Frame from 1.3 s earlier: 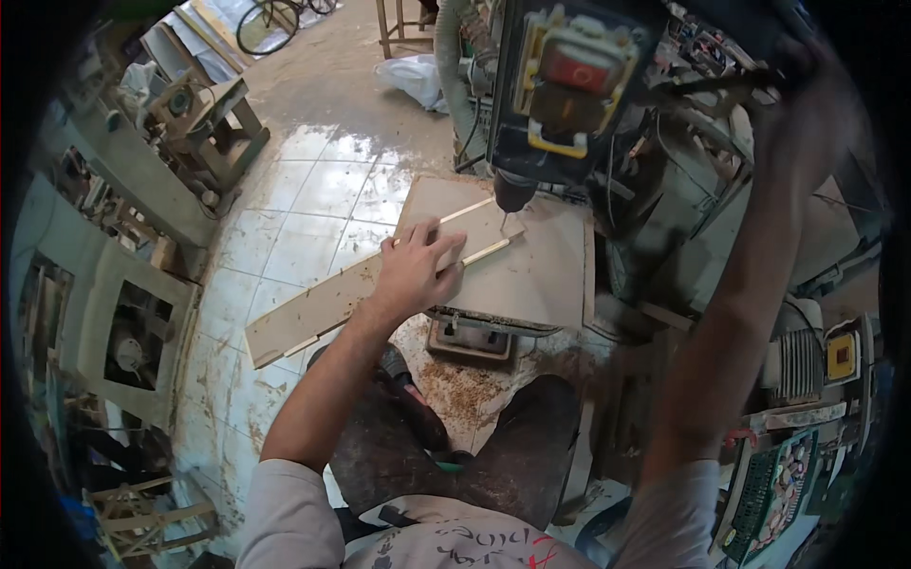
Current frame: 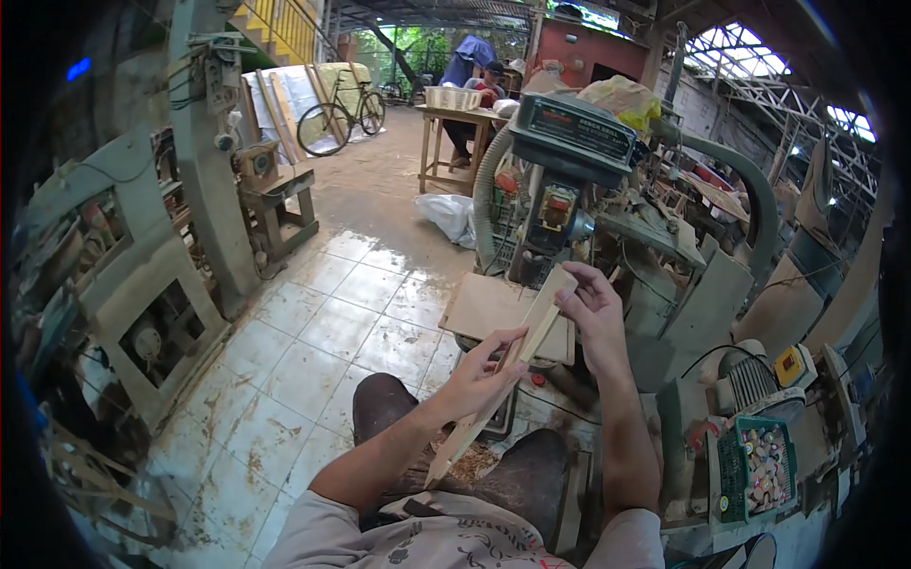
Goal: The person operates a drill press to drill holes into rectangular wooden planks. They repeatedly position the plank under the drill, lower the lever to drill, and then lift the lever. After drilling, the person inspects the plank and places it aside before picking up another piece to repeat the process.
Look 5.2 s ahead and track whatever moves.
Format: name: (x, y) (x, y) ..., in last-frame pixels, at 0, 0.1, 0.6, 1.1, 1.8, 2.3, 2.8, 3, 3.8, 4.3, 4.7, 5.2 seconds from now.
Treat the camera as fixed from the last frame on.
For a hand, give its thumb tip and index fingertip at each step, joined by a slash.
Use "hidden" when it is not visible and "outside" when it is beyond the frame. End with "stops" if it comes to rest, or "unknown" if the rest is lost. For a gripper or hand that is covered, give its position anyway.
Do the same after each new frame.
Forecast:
wooden drilling jig with edge stops: (498, 378) (487, 383) (469, 381) (458, 376) (376, 366) (386, 370) (396, 370) (395, 369) (397, 370) (364, 353) (393, 358) (397, 368)
rectangular wooden plank: (508, 381) (498, 385) (485, 384) (489, 382) (614, 424) (632, 494) (606, 508) (602, 506) (580, 511) stops
left hand: (523, 368)/(527, 331) (515, 371)/(517, 330) (521, 344)/(518, 276) (495, 342)/(498, 267) (341, 299)/(332, 251) (355, 289)/(352, 244) (373, 289)/(367, 238) (372, 288)/(368, 240) (377, 289)/(375, 248) (330, 296)/(319, 252) (375, 294)/(390, 279) (381, 315)/(395, 300)
right hand: (559, 294)/(565, 265) (548, 298)/(557, 269) (522, 297)/(530, 271) (533, 306)/(540, 281) (712, 402)/(720, 379) (648, 535)/(660, 532) (599, 562)/(606, 564) (593, 560)/(601, 563) outside (564, 559)/(572, 558) outside outside

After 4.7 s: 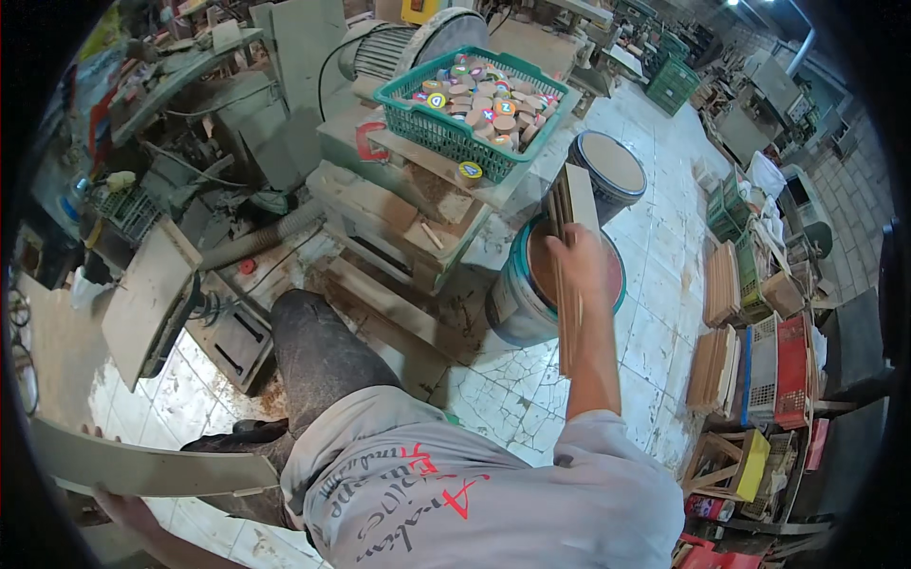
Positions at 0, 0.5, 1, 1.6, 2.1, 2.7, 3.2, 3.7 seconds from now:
wooden drilling jig with edge stops: (149, 469) (154, 475) (138, 453) (93, 415) (101, 394) (103, 402) (107, 406) (124, 408)
rectangular wooden plank: (587, 256) (603, 224) (594, 167) (94, 362) (65, 410) (68, 425) (78, 430) (98, 430)
left hand: (92, 478)/(84, 446) (104, 485)/(99, 450) (124, 467)/(118, 434) (81, 454)/(78, 370) (100, 422)/(111, 348) (99, 431)/(104, 350) (90, 422)/(101, 356) (92, 422)/(104, 354)
right hand: (548, 245)/(565, 234) (600, 243)/(615, 233) (631, 193)/(576, 164) (240, 376)/(209, 321) (190, 421)/(155, 381) (187, 431)/(150, 393) (175, 428)/(138, 392) (169, 429)/(138, 390)

